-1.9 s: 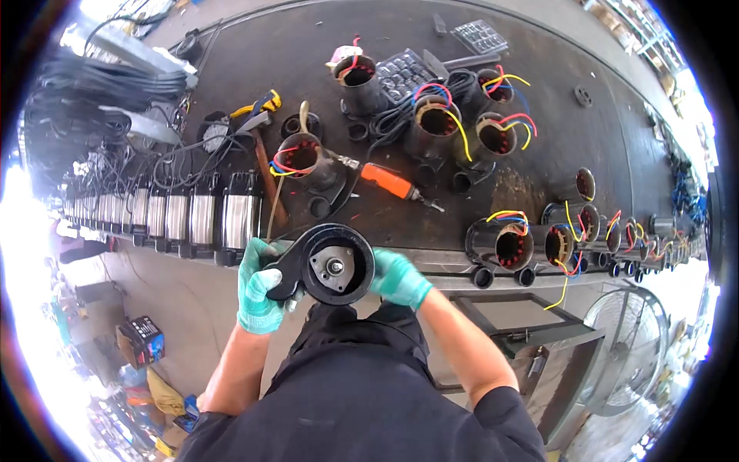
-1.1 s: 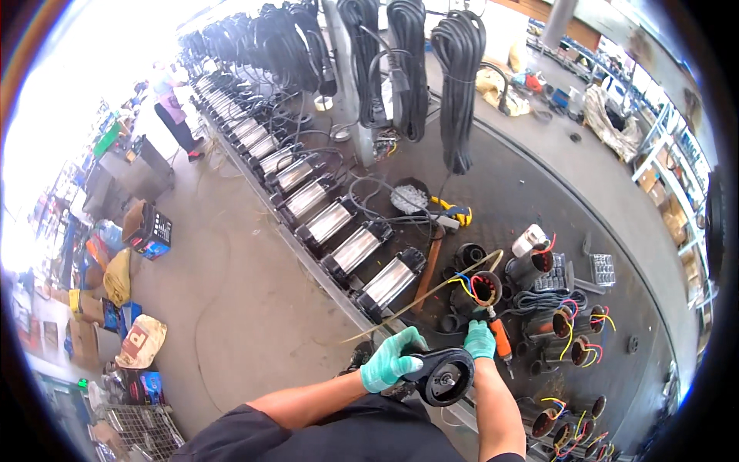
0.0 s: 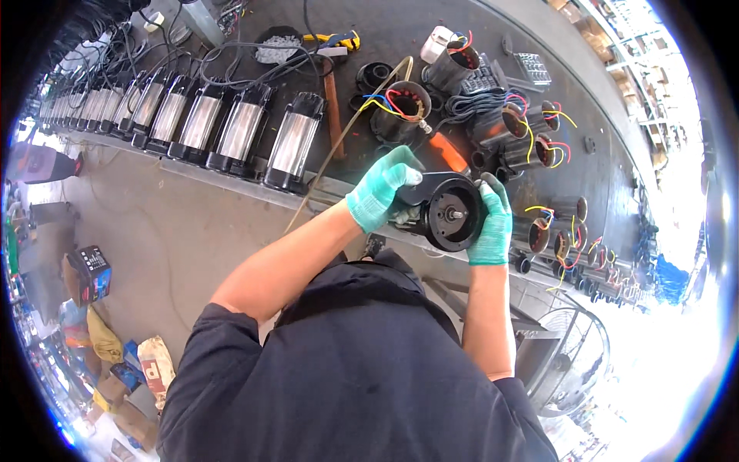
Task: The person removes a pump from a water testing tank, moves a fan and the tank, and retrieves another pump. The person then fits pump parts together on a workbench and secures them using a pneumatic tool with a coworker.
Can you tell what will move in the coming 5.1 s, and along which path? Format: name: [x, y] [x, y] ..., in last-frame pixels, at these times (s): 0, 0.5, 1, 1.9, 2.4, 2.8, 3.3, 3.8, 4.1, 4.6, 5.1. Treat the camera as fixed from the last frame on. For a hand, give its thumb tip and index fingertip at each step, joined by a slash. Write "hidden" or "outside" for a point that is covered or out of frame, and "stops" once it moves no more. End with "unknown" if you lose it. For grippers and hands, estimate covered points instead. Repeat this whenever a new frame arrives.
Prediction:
black pump assembly with round housing: [449, 211] [431, 210] [418, 203] [421, 203] [423, 194] stops
left hand: [417, 177]/[418, 168] [435, 158]/[431, 160] [445, 164]/[444, 155] [412, 199]/[413, 159] [415, 225]/[411, 159] unknown
right hand: [484, 187]/[484, 174] [470, 207]/[472, 198] [461, 211]/[462, 200] [444, 227]/[442, 214] [438, 226]/[437, 212] [436, 223]/[437, 211] [440, 221]/[438, 210] [443, 217]/[441, 206] [443, 213]/[441, 199] [442, 187]/[441, 175] [457, 216]/[447, 199]

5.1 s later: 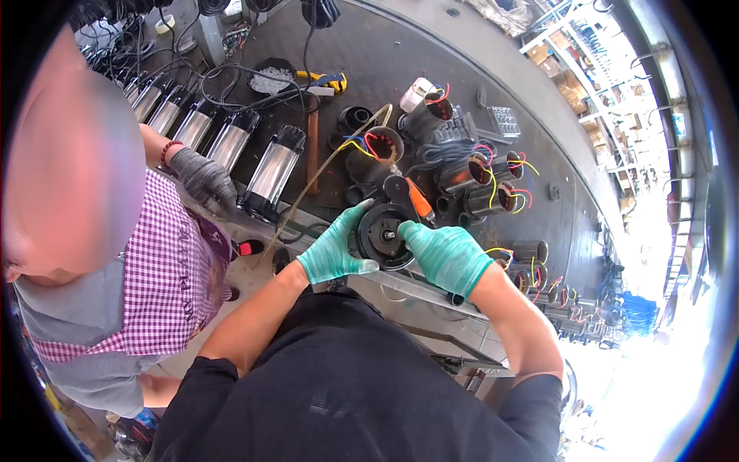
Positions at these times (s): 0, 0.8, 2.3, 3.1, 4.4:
right hand: [420, 250]/[411, 234] [418, 262]/[414, 251] [400, 231]/[388, 220] [404, 231]/[399, 225] [416, 269]/[403, 253]

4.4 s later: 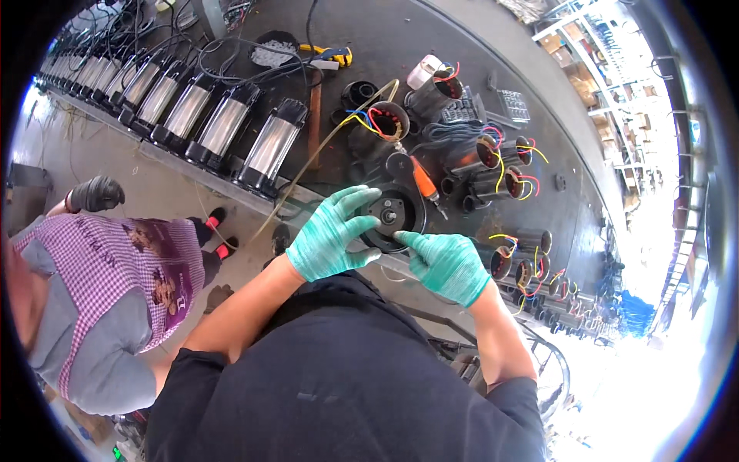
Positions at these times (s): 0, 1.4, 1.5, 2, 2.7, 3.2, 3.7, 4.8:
black pump assembly with round housing: [393, 215] [392, 220] [392, 220] [392, 220] [392, 220] [392, 220] [392, 220] [380, 233]
left hand: [373, 252]/[380, 221] [306, 258]/[305, 246] [305, 258]/[303, 248] [300, 258]/[297, 249] [252, 300]/[252, 298] [253, 336]/[255, 336] [250, 347]/[253, 346] [379, 303]/[378, 263]
right hand: [417, 254]/[404, 237] [406, 302]/[405, 295] [403, 303]/[402, 297] [400, 306]/[397, 301] [403, 295]/[400, 292] [405, 300]/[399, 295] [400, 339]/[396, 336] [353, 245]/[354, 200]

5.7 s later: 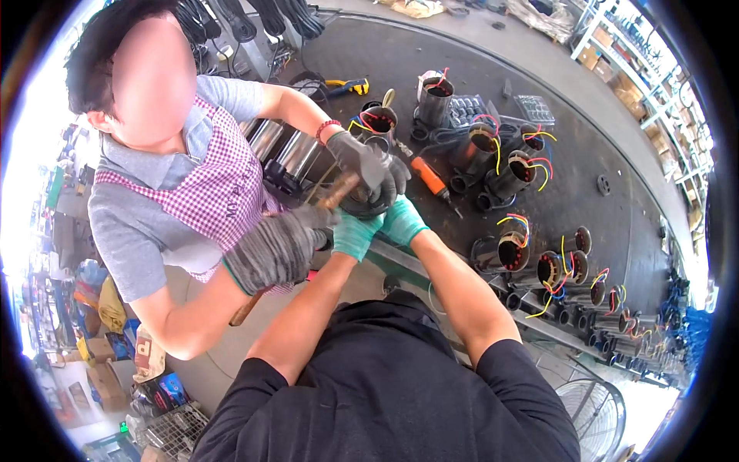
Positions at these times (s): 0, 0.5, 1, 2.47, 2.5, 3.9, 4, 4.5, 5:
black pump assembly with round housing: [369, 199] [366, 201] [368, 201] [353, 205] [353, 205] [355, 176] [354, 172] [355, 170] [371, 191]
orange pneumatic screwdriver: [428, 177] [428, 177] [428, 177] [422, 168] [422, 168] [411, 91] [414, 92] [402, 101] [415, 125]
left hand: [337, 185]/[361, 176] [333, 185]/[357, 175] [343, 183]/[360, 174] [325, 188]/[350, 179] [326, 187]/[352, 179] [373, 197]/[349, 163] [373, 197]/[350, 164] [384, 195]/[385, 197] [371, 233]/[368, 221]
right hand: [373, 217]/[364, 187] [365, 216]/[356, 189] [363, 212]/[354, 185] [423, 175]/[426, 168] [424, 174]/[426, 168] [417, 74]/[401, 76] [415, 78]/[402, 79] [398, 90]/[389, 90] [402, 123]/[415, 104]

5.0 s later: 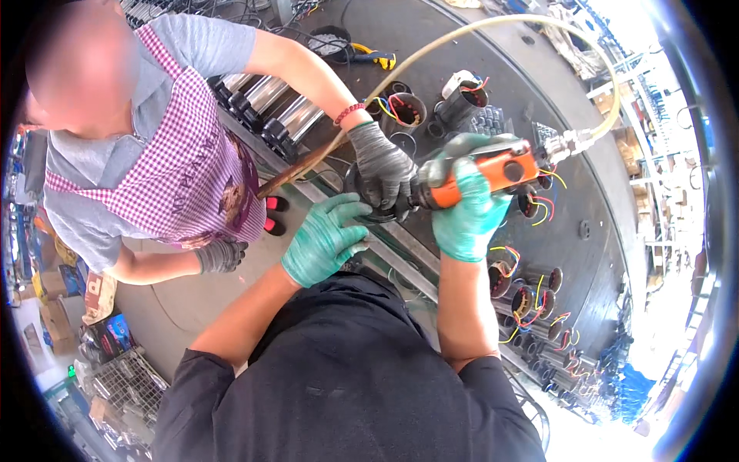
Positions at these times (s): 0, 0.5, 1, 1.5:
black pump assembly with round housing: [376, 201] [376, 196] [375, 191] [364, 182]
orange pneumatic screwdriver: [479, 176] [433, 172] [411, 172] [412, 180]
left hand: [364, 247]/[365, 234] [369, 239]/[369, 225] [372, 234]/[371, 220] [335, 186]/[336, 159]
right hand: [463, 163]/[481, 139] [405, 165]/[437, 143] [387, 177]/[406, 150] [377, 179]/[385, 160]

